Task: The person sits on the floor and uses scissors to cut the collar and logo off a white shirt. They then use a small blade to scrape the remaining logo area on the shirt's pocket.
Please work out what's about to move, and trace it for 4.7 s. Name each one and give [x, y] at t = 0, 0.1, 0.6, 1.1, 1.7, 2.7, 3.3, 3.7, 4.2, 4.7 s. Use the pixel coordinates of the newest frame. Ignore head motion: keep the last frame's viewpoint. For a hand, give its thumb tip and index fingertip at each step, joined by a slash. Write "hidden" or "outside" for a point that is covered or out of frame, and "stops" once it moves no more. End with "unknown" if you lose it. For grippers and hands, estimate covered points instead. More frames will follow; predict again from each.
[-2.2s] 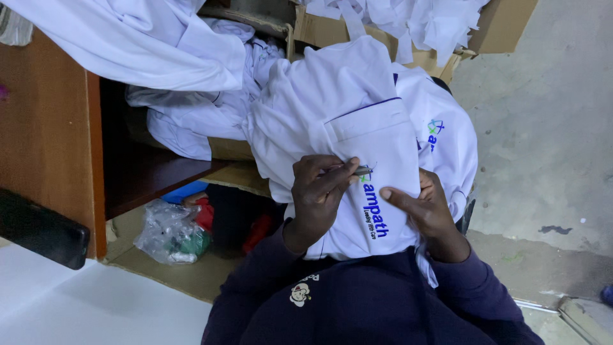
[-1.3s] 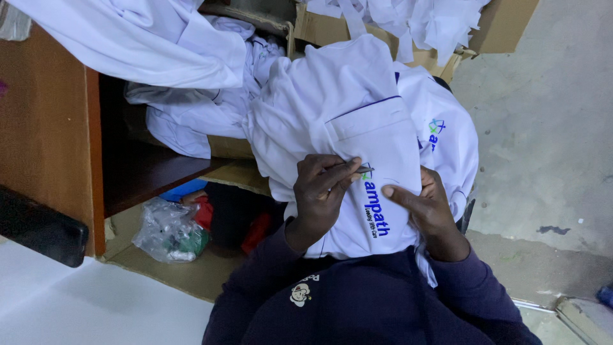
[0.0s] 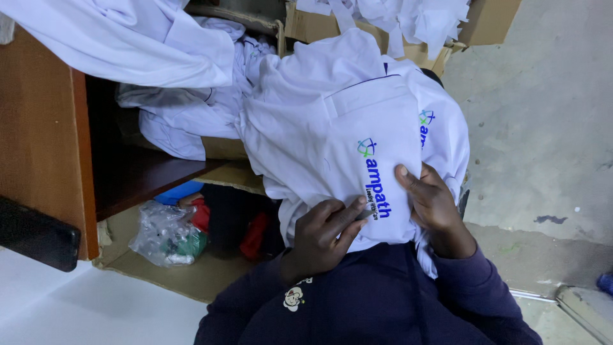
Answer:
right hand: [396, 166]/[383, 173] [396, 166]/[383, 175] [395, 166]/[383, 176] [373, 195]/[371, 182] [373, 189]/[370, 182] [378, 188]/[373, 177] [384, 206]/[395, 183] [385, 192]/[392, 183] [381, 193]/[385, 185] [380, 192]/[386, 184]

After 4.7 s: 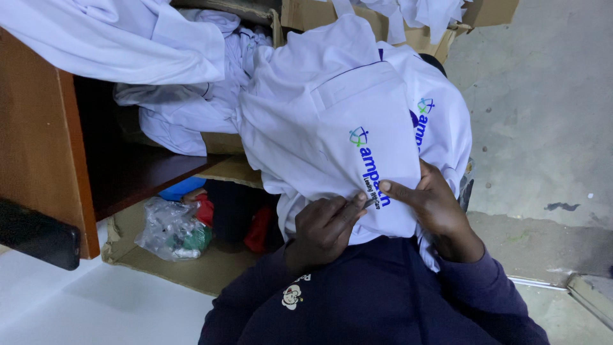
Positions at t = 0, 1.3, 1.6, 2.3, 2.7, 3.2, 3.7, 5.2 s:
white polo shirt with logo: [331, 129] [334, 128] [333, 128] [334, 127] [328, 129] [348, 132] [341, 134] [401, 115]
white polo shirt with logo: hidden hidden hidden hidden hidden hidden [190, 112] [276, 158]
left hand: [362, 217]/[368, 200] [369, 221]/[373, 199] [366, 215]/[374, 198] [366, 213]/[374, 197] [372, 246]/[369, 212] [284, 115]/[291, 91] [168, 85]/[161, 77] [364, 281]/[388, 273]
right hand: [376, 186]/[383, 178] [384, 190]/[390, 175] [383, 188]/[389, 175] [382, 188]/[387, 177] [404, 162]/[390, 167] [437, 149]/[463, 128] [359, 160]/[353, 126] [383, 140]/[341, 149]

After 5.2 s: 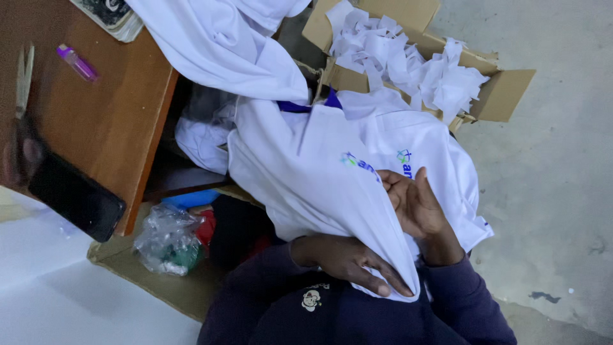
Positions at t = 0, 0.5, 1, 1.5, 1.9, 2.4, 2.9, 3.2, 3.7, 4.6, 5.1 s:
small metal thread snips: hidden hidden [327, 218] [328, 196] [394, 256] [421, 217] [418, 217] [419, 216] [419, 218] [419, 211] [412, 206]
white polo shirt with logo: [321, 177] [377, 175] [369, 164] [423, 172] [391, 170] [399, 172] stops
left hand: [387, 297]/[408, 294] [330, 247]/[340, 248] [329, 212]/[342, 190] [332, 186]/[344, 159] [407, 264]/[413, 230] [410, 220]/[422, 202] [409, 226]/[421, 210] [413, 225]/[422, 209] [413, 229]/[422, 210] [416, 220]/[419, 201] [408, 215]/[411, 198]
right hand: [414, 180]/[373, 183] [449, 233]/[460, 229] [408, 199]/[421, 185] [471, 198]/[475, 179] [418, 228]/[421, 232] [443, 210]/[444, 216] [456, 204]/[445, 210] [455, 203]/[444, 209] [453, 206]/[442, 213] [442, 210]/[432, 216] [439, 211]/[432, 217]

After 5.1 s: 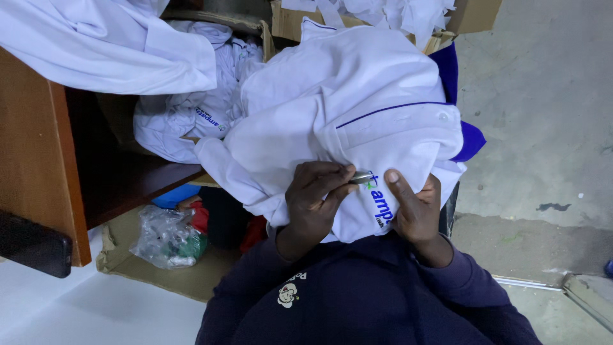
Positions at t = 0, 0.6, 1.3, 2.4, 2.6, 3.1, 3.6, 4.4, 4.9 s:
small metal thread snips: [358, 177] [341, 165] [262, 203] [305, 155] [305, 158] [322, 123] [356, 190] [345, 177] [348, 188]
white polo shirt with logo: [338, 137] [337, 136] [335, 141] [326, 147] [326, 145] [330, 141] stops
left hand: [357, 187]/[354, 170] [348, 181]/[343, 159] [286, 161]/[277, 155] [318, 134]/[312, 132] [318, 135]/[311, 132] [329, 126]/[307, 103] [359, 190]/[363, 162] [345, 192]/[349, 160] [348, 200]/[349, 175]
right hand: [391, 175]/[386, 183] [391, 202]/[374, 170] [378, 201]/[393, 193] [378, 194]/[369, 145] [382, 186]/[363, 148] [384, 179]/[384, 146] [380, 173]/[371, 145] [376, 170]/[381, 134] [375, 174]/[384, 134]

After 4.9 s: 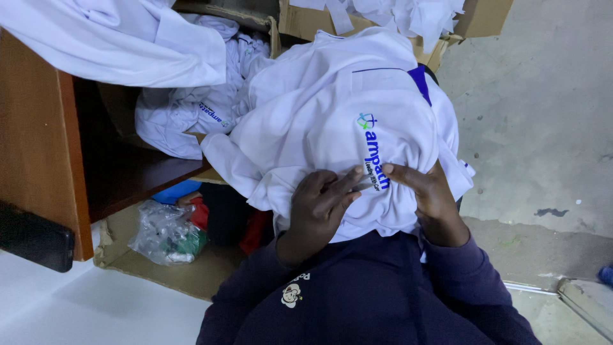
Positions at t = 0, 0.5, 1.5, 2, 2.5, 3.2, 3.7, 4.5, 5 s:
left hand: [359, 198]/[362, 173] [357, 201]/[360, 177] [357, 194]/[360, 174] [358, 193]/[362, 173] [359, 209]/[360, 185] stops
right hand: [386, 173]/[396, 133] [384, 176]/[391, 139] [384, 175]/[392, 135] [382, 176]/[390, 133] [395, 176]/[397, 144] [390, 176]/[388, 142] [399, 179]/[395, 154] [396, 181]/[394, 153] [392, 180]/[388, 149]

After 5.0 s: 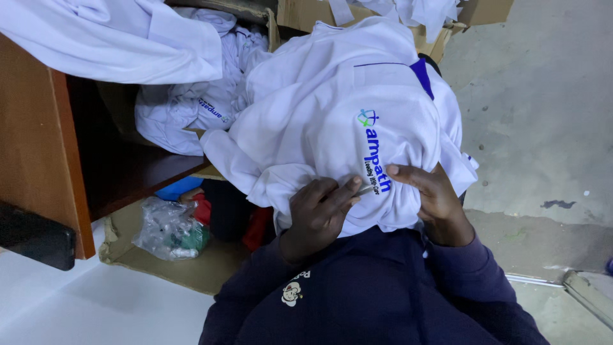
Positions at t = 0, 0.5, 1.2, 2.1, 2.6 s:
right hand: [393, 175]/[388, 143] [383, 179]/[388, 138] [386, 180]/[388, 142] [388, 180]/[393, 141] [380, 183]/[387, 138]

